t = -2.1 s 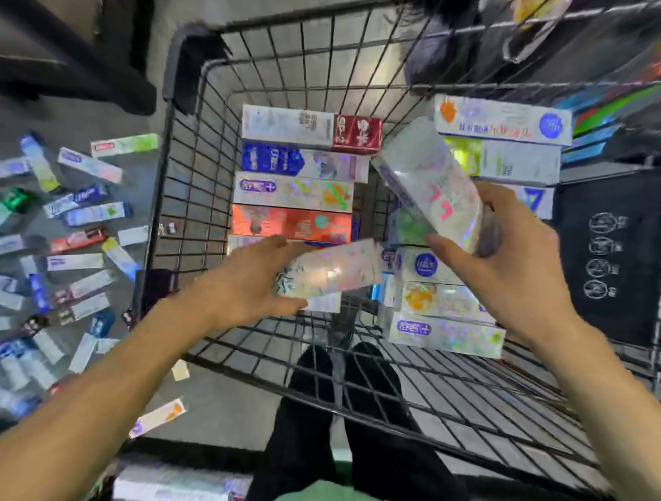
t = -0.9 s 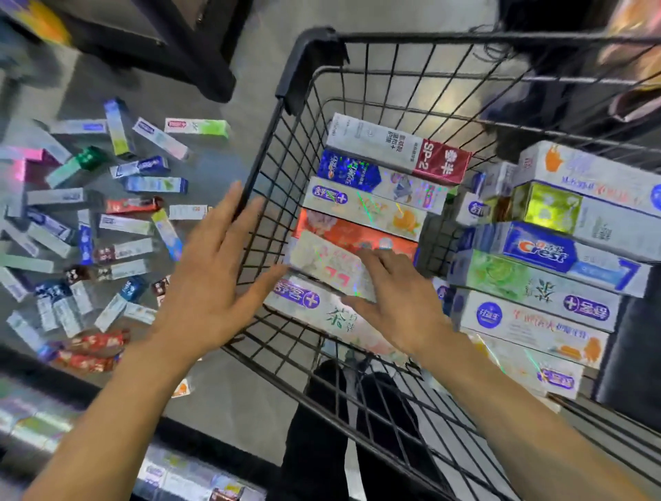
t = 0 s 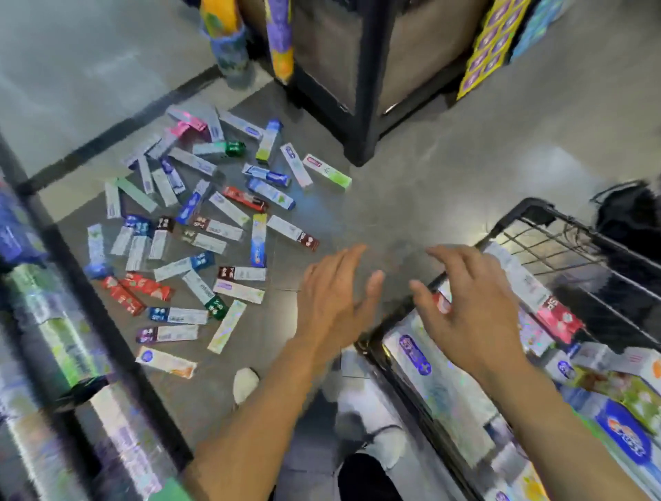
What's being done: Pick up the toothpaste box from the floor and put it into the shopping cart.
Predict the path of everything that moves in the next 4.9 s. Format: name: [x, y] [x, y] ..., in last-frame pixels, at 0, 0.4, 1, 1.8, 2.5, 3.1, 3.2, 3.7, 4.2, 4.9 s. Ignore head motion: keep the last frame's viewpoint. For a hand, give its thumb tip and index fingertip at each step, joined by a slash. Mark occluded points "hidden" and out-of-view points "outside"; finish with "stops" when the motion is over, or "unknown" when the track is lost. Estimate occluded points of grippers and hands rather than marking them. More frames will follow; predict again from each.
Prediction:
white toothpaste box with blue circle logo: [166, 362] [166, 362] [166, 362] [167, 362] [128, 349] outside outside outside [621, 340] [473, 343]
white Saky toothpaste box with orange picture: [227, 326] [227, 326] [227, 326] [228, 326] [174, 317] outside outside outside outside [610, 423]
left hand: [377, 271]/[364, 250] [74, 281]/[69, 267] [149, 350]/[135, 344] [172, 348]/[162, 361] [135, 337]/[118, 336] outside outside unknown
right hand: [418, 279]/[430, 251] [141, 251]/[162, 221] [178, 327]/[177, 305] [232, 340]/[220, 329] [160, 313]/[165, 305] outside outside outside outside [581, 401]/[623, 388]

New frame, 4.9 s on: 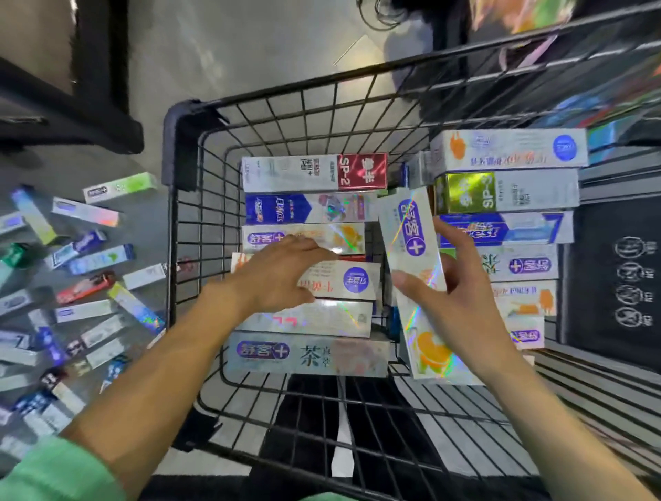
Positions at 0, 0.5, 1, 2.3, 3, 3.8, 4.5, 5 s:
white Saky toothpaste box with orange picture: [421, 286] [395, 264] [285, 230] hidden hidden hidden hidden hidden
red and white SP-2 toothpaste box: [150, 452] [150, 452] [150, 452] [150, 452] [150, 452] [166, 447] [152, 477] outside
blue and white SP-1 toothpaste box: [148, 429] [148, 429] [148, 429] [148, 429] [148, 429] [148, 429] [147, 429] outside
left hand: [311, 296]/[333, 251] [315, 295]/[326, 249] [236, 243]/[209, 192] outside [90, 472]/[76, 474] [174, 441]/[163, 442] [145, 469]/[146, 474] outside
right hand: [395, 278]/[424, 223] [375, 254]/[391, 214] [291, 240]/[301, 208] outside [93, 442]/[81, 420] [145, 427]/[131, 416] [161, 426]/[152, 414] outside

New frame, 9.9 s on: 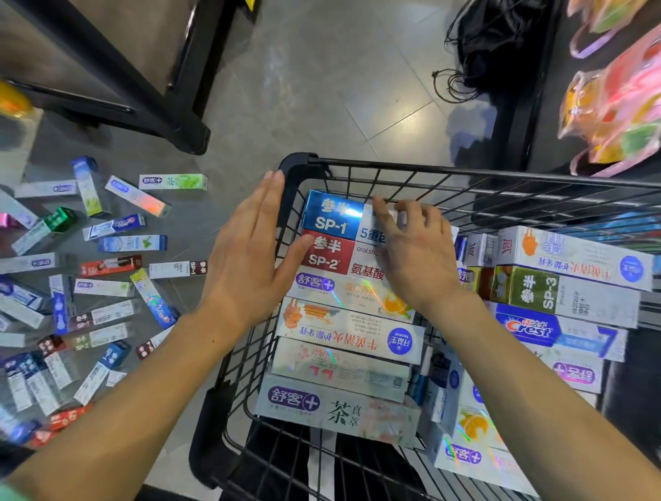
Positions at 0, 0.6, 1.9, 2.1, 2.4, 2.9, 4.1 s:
green and white SP-2 toothpaste box: hidden hidden [142, 382] [142, 382] [142, 382] [143, 386] outside
white and purple Saky toothpaste box: [164, 362] [164, 362] [164, 362] [164, 362] [164, 362] [161, 365] outside
left hand: [306, 233]/[273, 172] [305, 229]/[267, 168] [13, 455]/outside [105, 405]/[74, 410] [140, 383]/[117, 392] [141, 379]/[133, 389] outside
right hand: [375, 246]/[384, 195] [356, 253]/[375, 200] [35, 418]/[21, 377] [112, 390]/[101, 361] [154, 378]/[147, 353] [169, 373]/[162, 351] outside

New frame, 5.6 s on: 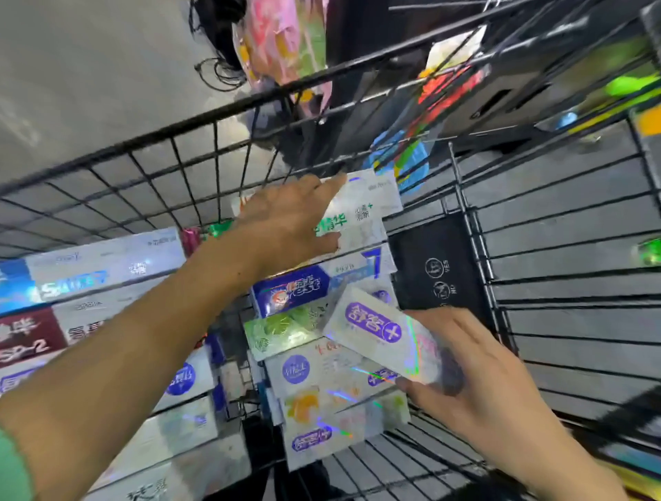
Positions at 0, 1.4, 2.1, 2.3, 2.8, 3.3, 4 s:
green and white SP-2 toothpaste box: [310, 219] [309, 184] [309, 184] hidden hidden hidden hidden
white and purple Saky toothpaste box: [393, 339] [303, 237] outside hidden hidden hidden hidden
left hand: [340, 232]/[342, 167] [150, 278]/[135, 244] outside unknown
right hand: [402, 388]/[400, 321] [326, 252]/[318, 219] outside outside outside outside outside

